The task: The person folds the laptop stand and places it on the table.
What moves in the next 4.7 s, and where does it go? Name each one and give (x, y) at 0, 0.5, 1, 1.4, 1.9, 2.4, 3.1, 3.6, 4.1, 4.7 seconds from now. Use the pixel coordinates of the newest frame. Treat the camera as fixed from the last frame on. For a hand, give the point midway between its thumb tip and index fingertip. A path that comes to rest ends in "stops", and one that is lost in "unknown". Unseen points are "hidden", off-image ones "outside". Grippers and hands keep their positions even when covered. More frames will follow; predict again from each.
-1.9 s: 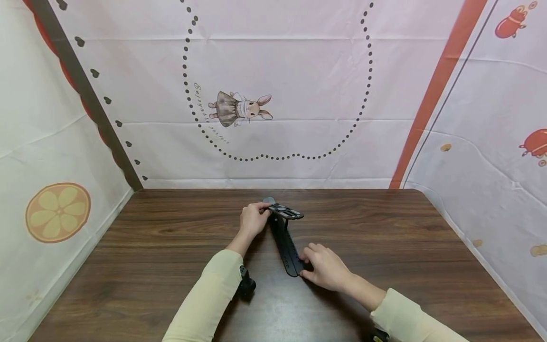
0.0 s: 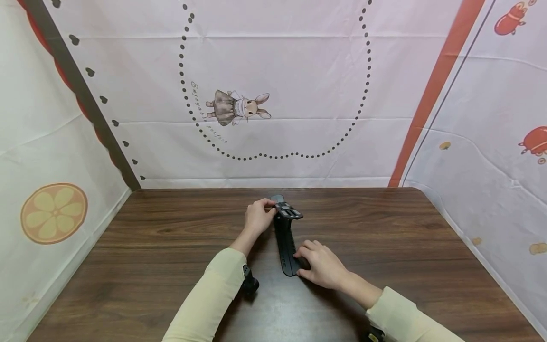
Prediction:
left hand: (273, 205) (274, 205) (273, 205) (273, 205) (272, 207) (266, 213) (268, 221) (274, 220) stops
right hand: (292, 267) (288, 267) (287, 268) (286, 267) (288, 257) (293, 242) (291, 224) (287, 223) stops

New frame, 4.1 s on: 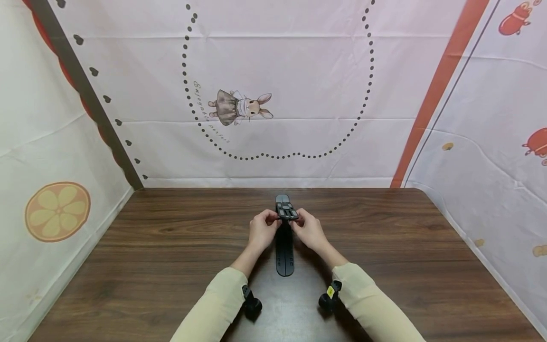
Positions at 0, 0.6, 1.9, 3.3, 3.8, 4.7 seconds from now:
left hand: (276, 219) (277, 219) (277, 214) (276, 212) (277, 211) (275, 206)
right hand: (288, 222) (288, 222) (287, 216) (288, 212) stops

